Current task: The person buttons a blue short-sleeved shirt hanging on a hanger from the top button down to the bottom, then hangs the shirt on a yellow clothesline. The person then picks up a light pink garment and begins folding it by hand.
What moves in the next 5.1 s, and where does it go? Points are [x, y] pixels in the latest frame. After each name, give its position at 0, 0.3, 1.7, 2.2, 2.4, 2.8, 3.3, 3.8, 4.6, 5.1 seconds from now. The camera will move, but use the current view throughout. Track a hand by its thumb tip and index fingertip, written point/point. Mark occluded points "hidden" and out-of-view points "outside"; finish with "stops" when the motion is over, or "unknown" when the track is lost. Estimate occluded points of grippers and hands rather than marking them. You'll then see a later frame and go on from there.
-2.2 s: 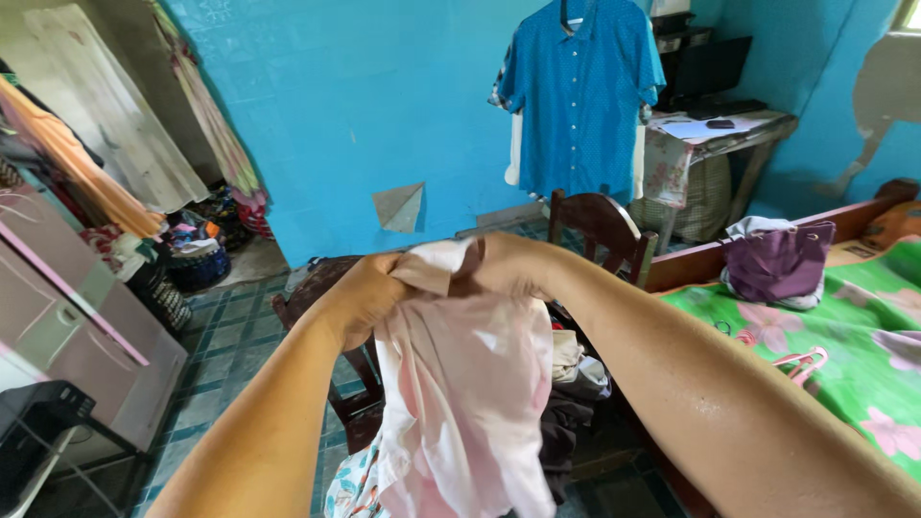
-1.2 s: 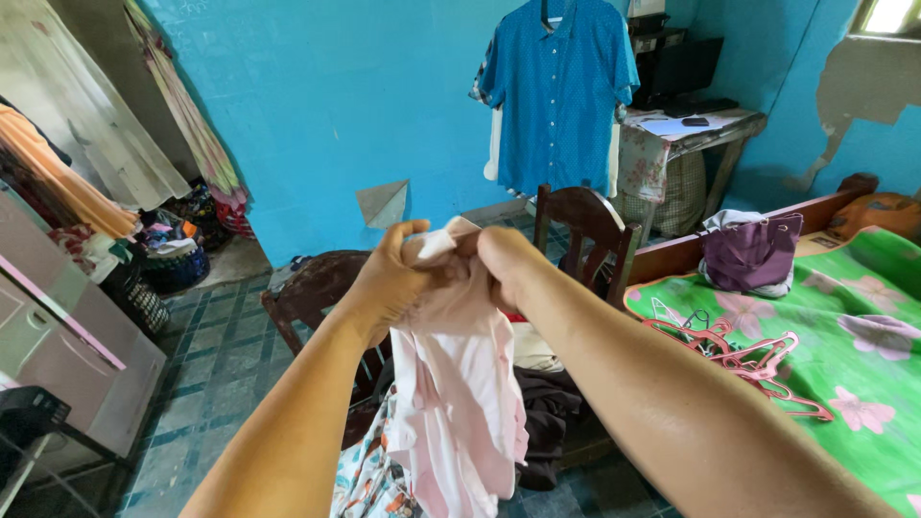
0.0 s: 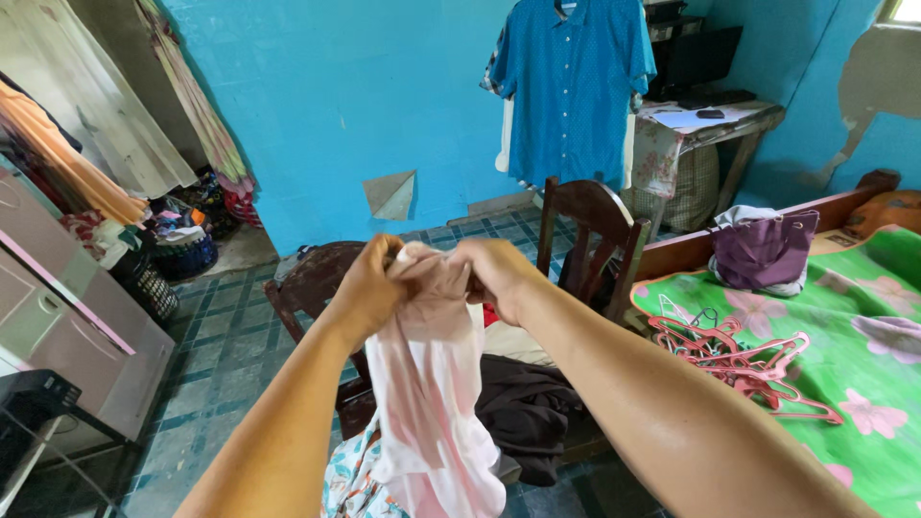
light pink garment: [432, 381] [451, 385] [449, 387] [457, 378] [459, 381] [439, 380] [438, 368] [408, 359] [288, 402] [247, 402]
left hand: [415, 290]/[407, 258] [427, 275]/[409, 247] [421, 256]/[422, 273] [432, 265]/[438, 277] [405, 269]/[417, 278] [398, 245]/[412, 256] [401, 283]/[387, 268] [349, 220]/[342, 210] [216, 280]/[222, 287] [178, 246]/[206, 252]
right hand: [460, 258]/[445, 264] [439, 246]/[438, 257] [446, 271]/[452, 276] [441, 222]/[438, 240] [442, 244]/[446, 260] [455, 288]/[433, 279] [441, 226]/[433, 230] [387, 228]/[387, 249] [220, 224]/[218, 227] [265, 250]/[256, 263]

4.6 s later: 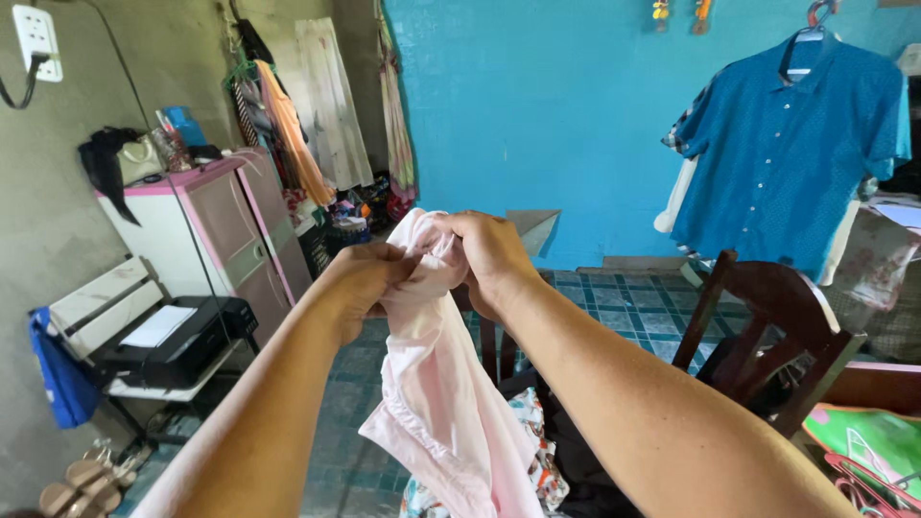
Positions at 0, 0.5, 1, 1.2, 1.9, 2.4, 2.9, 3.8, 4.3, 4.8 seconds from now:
light pink garment: [439, 374] [402, 363] [461, 360] [486, 362] [518, 369] [483, 388] [409, 391] [418, 374] [445, 390] [456, 404]
left hand: [416, 257]/[416, 264] [393, 224]/[409, 234] [466, 244]/[466, 255] [470, 225]/[475, 231] [537, 250]/[529, 244] [480, 268]/[485, 276] [428, 271]/[423, 282] [431, 295]/[445, 263] [456, 307]/[450, 306] [451, 275]/[455, 278]
right hand: [439, 214]/[435, 216] [451, 244]/[441, 253] [504, 215]/[496, 223] [510, 237]/[522, 240] [545, 250]/[535, 257] [483, 241]/[481, 247] [454, 288]/[462, 280] [485, 246]/[490, 256] [473, 273]/[472, 281] [464, 307]/[466, 308]

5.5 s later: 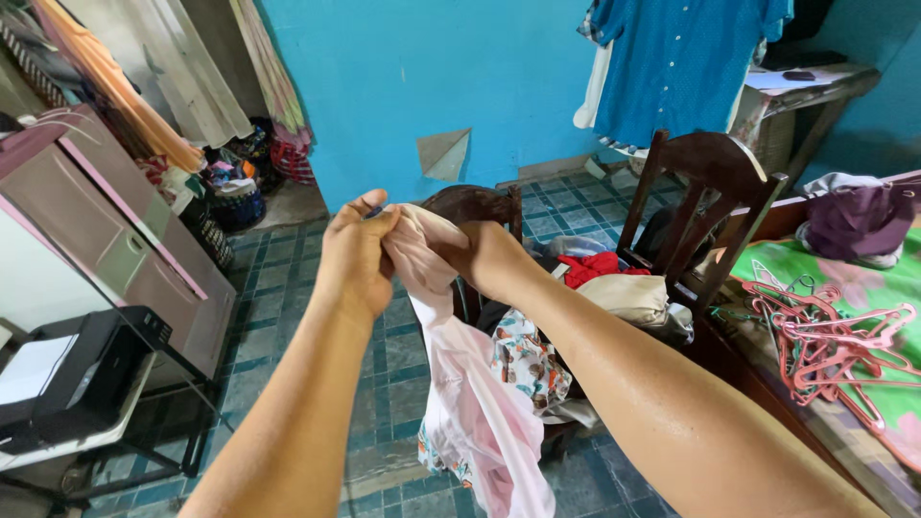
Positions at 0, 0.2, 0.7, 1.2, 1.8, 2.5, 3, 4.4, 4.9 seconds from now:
light pink garment: [468, 377] [432, 379] [422, 364] [427, 365] [469, 335] [472, 336] [446, 311] [442, 291] [454, 291]
left hand: [392, 204]/[381, 193] [396, 225]/[388, 208] [370, 237]/[378, 248] [379, 192]/[400, 207] [440, 224]/[410, 198] [419, 214]/[418, 210] [449, 261]/[445, 249] [438, 220]/[444, 217] [439, 204]/[443, 206]
right hand: [433, 247]/[446, 251] [436, 223]/[421, 229] [420, 200]/[401, 214] [409, 229]/[416, 205] [460, 195]/[454, 221] [467, 214]/[459, 236] [463, 134]/[488, 150] [468, 160]/[476, 160] [500, 114]/[497, 89]

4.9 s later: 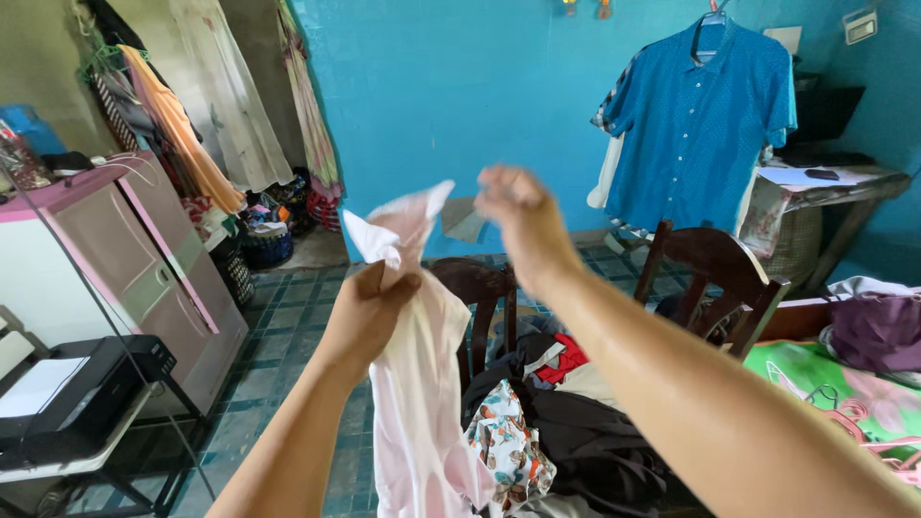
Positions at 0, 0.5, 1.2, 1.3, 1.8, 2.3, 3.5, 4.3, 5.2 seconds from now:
light pink garment: [417, 367] [443, 393] [409, 374] [406, 391] [396, 415] [420, 376] [415, 398] [372, 400] [345, 434]
left hand: [413, 279]/[419, 280] [443, 305]/[431, 317] [363, 264]/[373, 249] [393, 313]/[390, 288] [397, 302]/[397, 309] [469, 279]/[436, 249] [409, 279]/[388, 289] [328, 327]/[346, 331] [335, 357]/[314, 325]
right hand: [480, 201]/[482, 178] [438, 251]/[426, 251] [438, 321]/[445, 333] [414, 291]/[414, 295] [430, 266]/[467, 240] [453, 272]/[442, 294] [407, 307]/[424, 311] [416, 325]/[419, 326] [386, 320]/[384, 319]

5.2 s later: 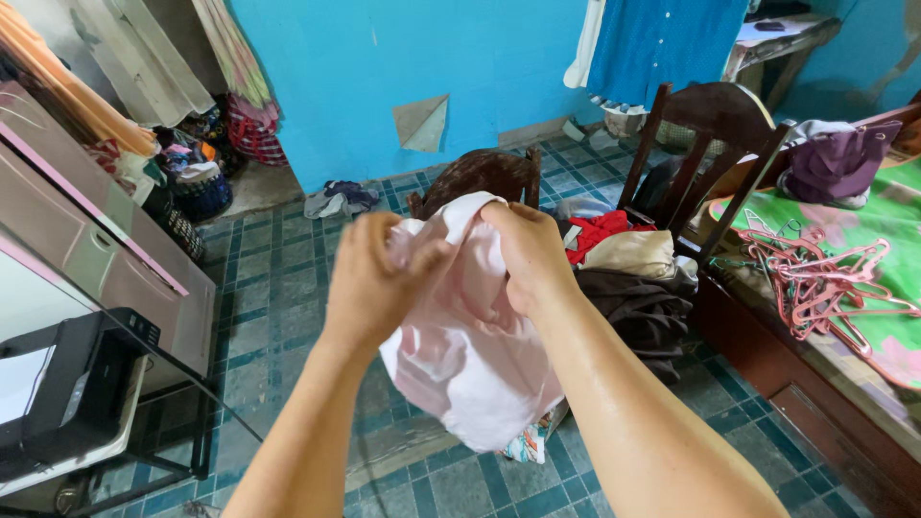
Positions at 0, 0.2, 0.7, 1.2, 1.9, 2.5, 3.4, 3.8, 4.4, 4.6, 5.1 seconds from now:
light pink garment: [468, 328] [486, 319] [519, 316] [543, 281] [564, 281] [474, 333] [495, 344] [494, 329] [540, 319] [541, 328] [514, 339]
left hand: [443, 254]/[397, 231] [463, 259]/[435, 271] [483, 181]/[479, 184] [509, 204]/[463, 172] [513, 223]/[488, 206] [456, 226]/[443, 221] [441, 253]/[456, 245] [468, 198]/[458, 180] [490, 229]/[485, 205] [481, 232]/[486, 207] [484, 249]/[488, 255]
right hand: [482, 208]/[474, 209] [486, 190]/[483, 201] [514, 239]/[519, 203] [541, 171]/[537, 183] [516, 148]/[511, 166] [489, 212]/[486, 221] [513, 219]/[511, 214] [507, 233]/[505, 242] [526, 185]/[516, 197] [518, 226]/[514, 238] [499, 196]/[492, 207]

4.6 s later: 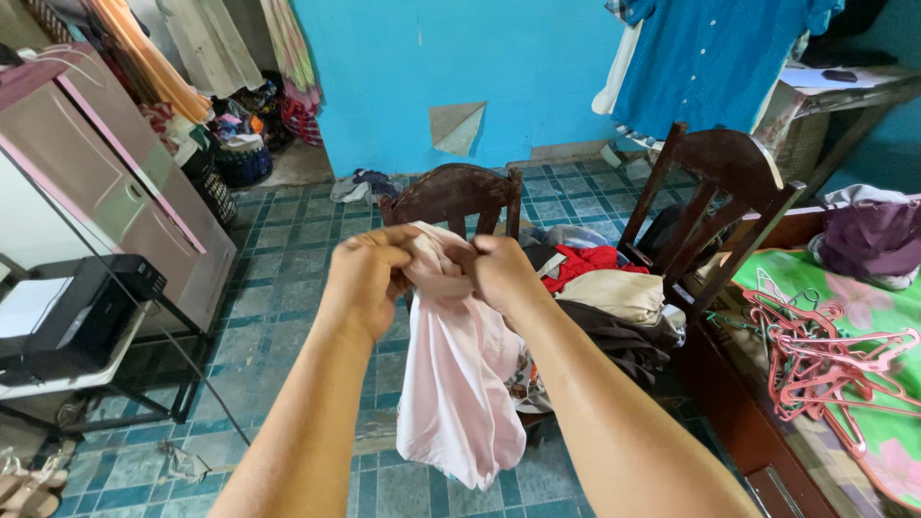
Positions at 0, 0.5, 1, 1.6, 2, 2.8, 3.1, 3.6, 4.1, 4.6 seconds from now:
light pink garment: [453, 360] [423, 365] [398, 370] [412, 361] [443, 341] [458, 369] [443, 370] [408, 365] [389, 361] [418, 347]
left hand: [406, 253]/[420, 229] [411, 270]/[416, 276] [370, 222]/[379, 233] [386, 227]/[392, 227] [426, 247]/[429, 255] [425, 233]/[434, 241] [422, 254]/[410, 248] [363, 240]/[377, 244] [363, 199]/[363, 202] [396, 225]/[394, 216]
right hand: [455, 253]/[451, 264] [435, 220]/[430, 230] [384, 259]/[397, 261] [426, 219]/[419, 214] [450, 207]/[457, 205] [444, 255]/[445, 228] [429, 233]/[433, 247] [425, 235]/[416, 233] [425, 246]/[431, 243] [412, 179]/[405, 200]

